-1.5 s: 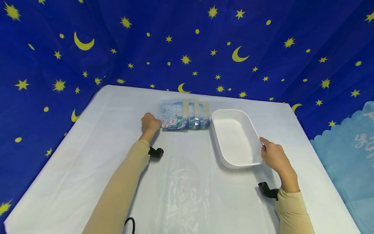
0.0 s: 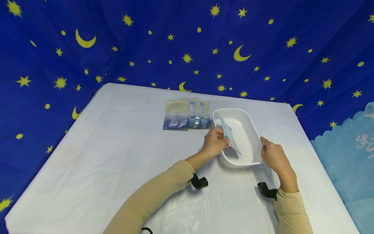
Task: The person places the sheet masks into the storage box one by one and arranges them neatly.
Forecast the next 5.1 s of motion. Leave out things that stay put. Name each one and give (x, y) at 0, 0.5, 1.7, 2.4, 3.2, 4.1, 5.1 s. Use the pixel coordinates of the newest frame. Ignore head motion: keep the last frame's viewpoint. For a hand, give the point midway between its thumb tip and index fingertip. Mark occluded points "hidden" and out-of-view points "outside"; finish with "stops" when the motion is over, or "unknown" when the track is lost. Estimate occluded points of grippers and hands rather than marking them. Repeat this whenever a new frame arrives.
light blue floral sheet mask: (230, 136) (229, 140) (235, 147) stops
cream and purple sheet mask: (176, 114) (176, 114) (176, 114) (176, 114) (175, 114) (189, 102) (234, 131)
left hand: (226, 136) (223, 135) (167, 119) (166, 122) (160, 121) (176, 109) (222, 131)

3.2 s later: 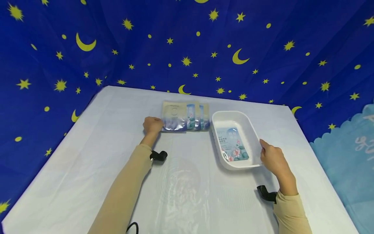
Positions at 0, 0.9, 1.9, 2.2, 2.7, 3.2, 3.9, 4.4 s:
cream and purple sheet mask: (175, 116) (188, 104) (234, 133) (236, 139) (237, 144) (239, 146) stops
left hand: (160, 123) (175, 111) (222, 133) (227, 137) (220, 131) (175, 114) (171, 123) (169, 123)

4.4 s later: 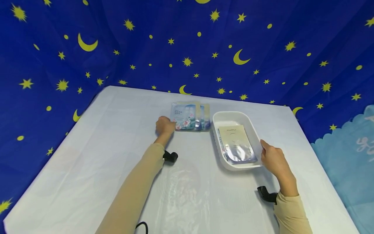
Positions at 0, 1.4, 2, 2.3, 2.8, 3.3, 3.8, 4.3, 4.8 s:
light blue floral sheet mask: (184, 116) (218, 113) (231, 132) (233, 137) (236, 144) stops
cream and purple sheet mask: (198, 116) (198, 116) (198, 116) (198, 116) (198, 116) (198, 116) (191, 116) (192, 114) (190, 113)
left hand: (170, 123) (202, 119) (219, 135) (224, 139) (222, 135) (178, 118) (177, 123) (181, 121) (180, 123)

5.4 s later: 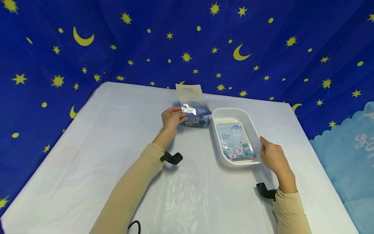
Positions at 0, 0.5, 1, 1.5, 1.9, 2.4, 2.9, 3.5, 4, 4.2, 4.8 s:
cream and purple sheet mask: (192, 101) (230, 120) (235, 134) (233, 136) (236, 140) (241, 141) stops
light blue floral sheet mask: (193, 121) (193, 121) (193, 121) (193, 121) (193, 121) (193, 121) (193, 113) (193, 112) (213, 105) (227, 116) (236, 135)
left hand: (183, 112) (214, 129) (223, 138) (220, 135) (222, 134) (180, 114) (180, 117) (181, 118) (200, 114) (212, 122) (228, 136)

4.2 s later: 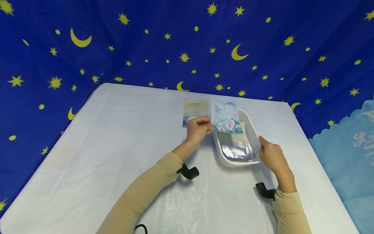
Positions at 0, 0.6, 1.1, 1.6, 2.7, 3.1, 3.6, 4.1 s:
light blue floral sheet mask: (225, 116) (234, 135) (235, 138) (235, 143) stops
cream and purple sheet mask: (195, 111) (195, 111) (195, 111) (195, 111) (195, 111) (206, 103) (233, 122) (236, 137)
left hand: (211, 122) (226, 136) (223, 135) (190, 117) (180, 118) (190, 114) (214, 131) (220, 133)

